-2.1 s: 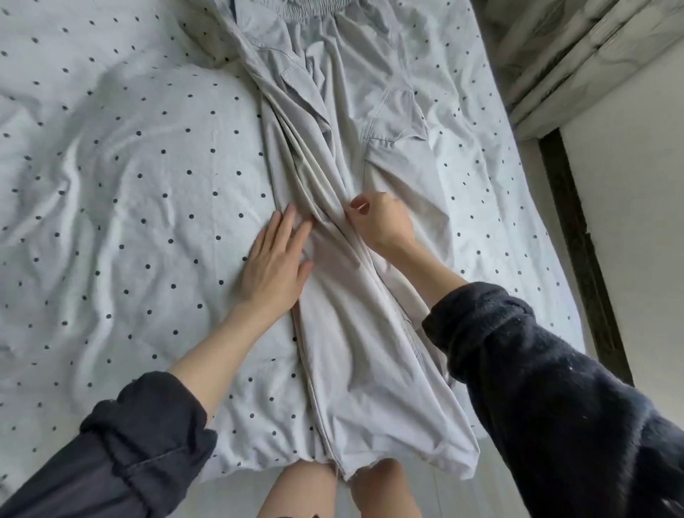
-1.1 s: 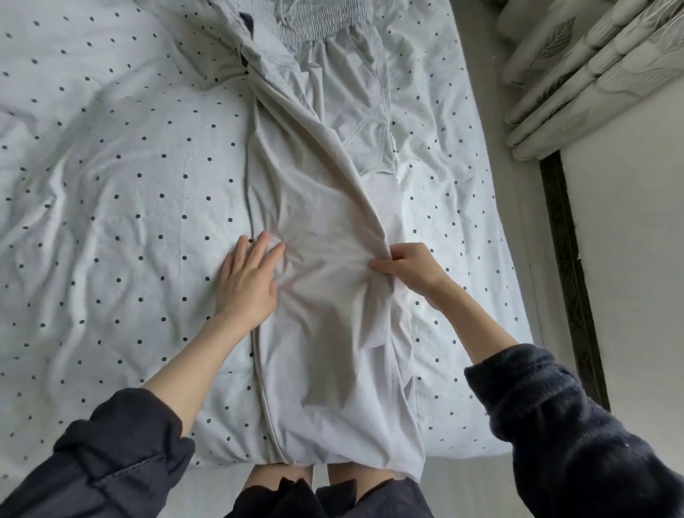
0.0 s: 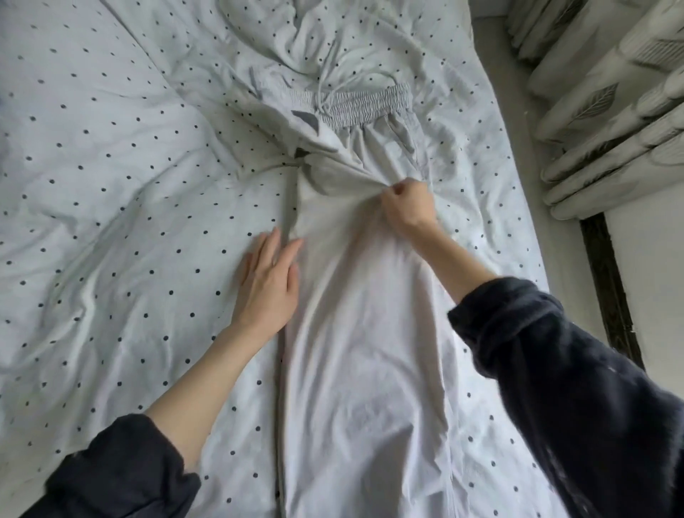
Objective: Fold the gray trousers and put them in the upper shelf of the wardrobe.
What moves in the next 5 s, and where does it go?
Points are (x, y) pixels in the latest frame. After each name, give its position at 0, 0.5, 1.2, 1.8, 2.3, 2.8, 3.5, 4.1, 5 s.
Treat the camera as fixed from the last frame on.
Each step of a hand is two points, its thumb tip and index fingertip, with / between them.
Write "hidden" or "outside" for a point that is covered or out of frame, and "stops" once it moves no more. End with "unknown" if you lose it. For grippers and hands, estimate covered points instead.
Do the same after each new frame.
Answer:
gray drawstring trousers: (358, 288) (375, 263) (378, 273) (380, 358) (377, 410) (377, 445) (376, 448) (377, 505) (382, 442)
left hand: (292, 265)/(298, 244) (335, 254)/(332, 227) (322, 282)/(321, 258) (303, 500)/(293, 451) outside outside outside outside (282, 493)/(297, 478)
right hand: (389, 193)/(385, 203) (413, 176)/(410, 194) (439, 252)/(445, 275) (441, 494)/(451, 498) outside outside outside outside (469, 517)/outside

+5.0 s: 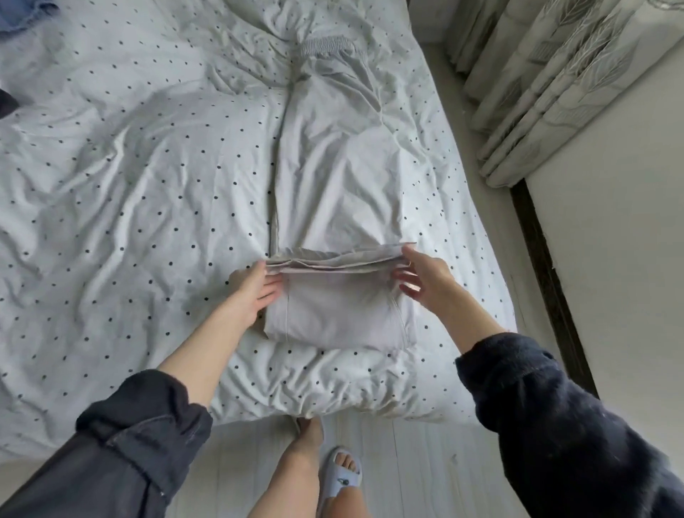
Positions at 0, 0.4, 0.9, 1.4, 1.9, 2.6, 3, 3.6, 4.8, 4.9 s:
gray drawstring trousers: (340, 208) (338, 202) (339, 216) (339, 212) (345, 215) (344, 146) (341, 149) (341, 155) (341, 97) (342, 101)
left hand: (269, 264)/(280, 266) (322, 291)/(328, 260) (322, 294)/(323, 265) (283, 345)/(307, 298) (283, 360)/(312, 313) (289, 165)/(302, 148) (322, 217)/(327, 192) (298, 261)/(313, 219) (308, 190)/(321, 136) (294, 176)/(321, 128)
right hand: (398, 252)/(395, 262) (355, 281)/(362, 250) (352, 285)/(359, 259) (391, 340)/(375, 300) (415, 350)/(387, 324) (417, 170)/(408, 153) (356, 222)/(357, 196) (361, 266)/(362, 218) (356, 154)/(362, 126) (364, 180)/(364, 137)

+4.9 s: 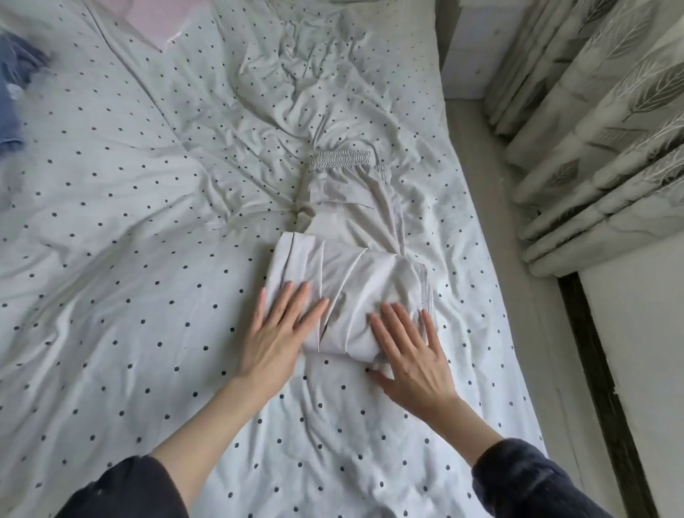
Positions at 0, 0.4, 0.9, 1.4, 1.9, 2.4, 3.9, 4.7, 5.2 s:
gray drawstring trousers: (348, 262) (350, 272) (349, 405) (356, 368) (360, 319) (360, 323) (345, 392) (347, 386) (346, 398)
left hand: (280, 359)/(319, 301) (292, 340)/(324, 309) outside/(330, 478) (287, 348)/(311, 319) (323, 415)/(325, 331) (294, 392)/(322, 346) (334, 387)/(336, 351) (346, 345)/(351, 326) (336, 357)/(326, 355)
right hand: (372, 372)/(375, 316) (395, 348)/(381, 318) outside/(374, 488) (406, 384)/(413, 368) (359, 375)/(370, 338) (379, 422)/(374, 357) (361, 412)/(357, 380) (366, 400)/(364, 369) (364, 448)/(365, 455)

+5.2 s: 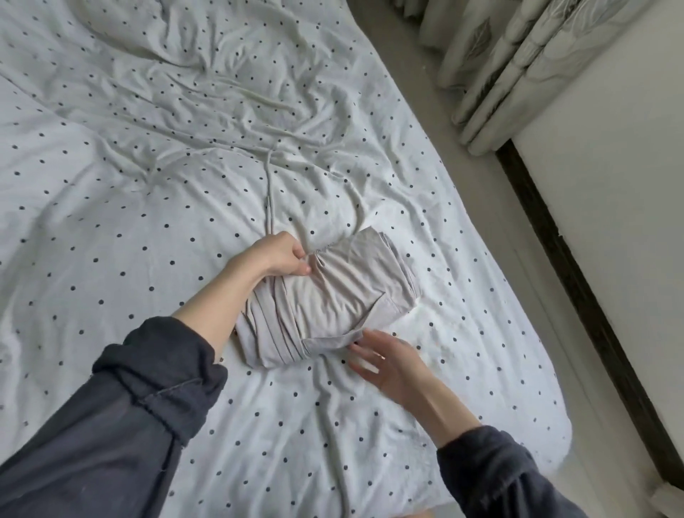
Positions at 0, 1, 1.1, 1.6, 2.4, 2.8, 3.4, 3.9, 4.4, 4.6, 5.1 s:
gray drawstring trousers: (329, 301) (355, 328) (355, 327) (357, 335) (359, 328) (397, 362) outside hidden hidden hidden hidden
left hand: (309, 271)/(298, 272) (259, 324)/(257, 319) (285, 317)/(270, 310) (429, 269)/(421, 275) (326, 320)/(331, 322) (361, 350)/(367, 346) outside unknown
right hand: (359, 335)/(361, 339) (394, 319)/(397, 333) (395, 318)/(397, 330) (406, 318)/(392, 330) (402, 327)/(399, 341) (447, 361)/(454, 373) outside unknown

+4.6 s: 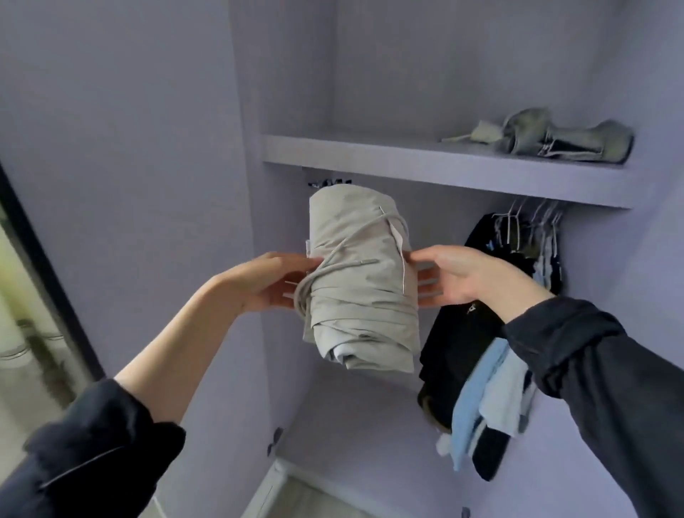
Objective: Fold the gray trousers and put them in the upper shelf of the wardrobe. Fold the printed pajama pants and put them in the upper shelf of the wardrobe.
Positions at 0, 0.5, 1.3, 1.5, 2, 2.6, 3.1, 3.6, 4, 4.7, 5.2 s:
gray drawstring trousers: (361, 278) (422, 127) (410, 129) (419, 128) (441, 126) (434, 125) (432, 122) (433, 120) (425, 111) hidden hidden
left hand: (322, 263)/(328, 275) (394, 103)/(397, 118) (409, 109)/(417, 112) (416, 114)/(420, 117) (441, 120)/(440, 117) (441, 116)/(429, 126) (443, 129)/(433, 117) (455, 132)/(449, 116) (417, 111)/(418, 94) (17, 311)/(31, 298) unknown
right hand: (401, 262)/(401, 269) (460, 112)/(460, 119) (406, 122)/(409, 111) (414, 126)/(417, 111) (454, 127)/(455, 123) (465, 124)/(451, 121) (476, 138)/(479, 129) (475, 143)/(478, 137) (440, 110)/(436, 104) (59, 292)/(41, 283) unknown

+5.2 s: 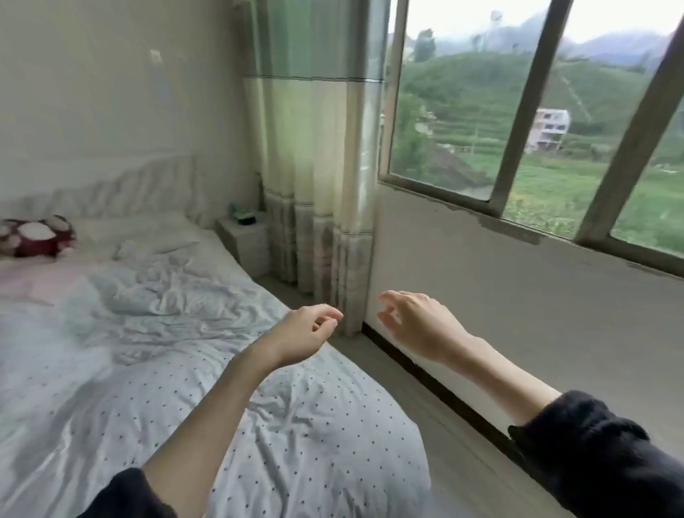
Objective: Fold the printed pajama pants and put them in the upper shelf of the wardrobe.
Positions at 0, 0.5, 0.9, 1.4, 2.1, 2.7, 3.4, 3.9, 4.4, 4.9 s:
left hand: (336, 318)/(344, 314) (7, 427)/(27, 420) outside outside outside outside outside outside outside outside
right hand: (379, 307)/(376, 300) (37, 401)/(36, 387) outside outside (68, 411)/(75, 410) outside (86, 395)/(89, 399) (27, 468)/(16, 473) (27, 439)/(27, 438) outside

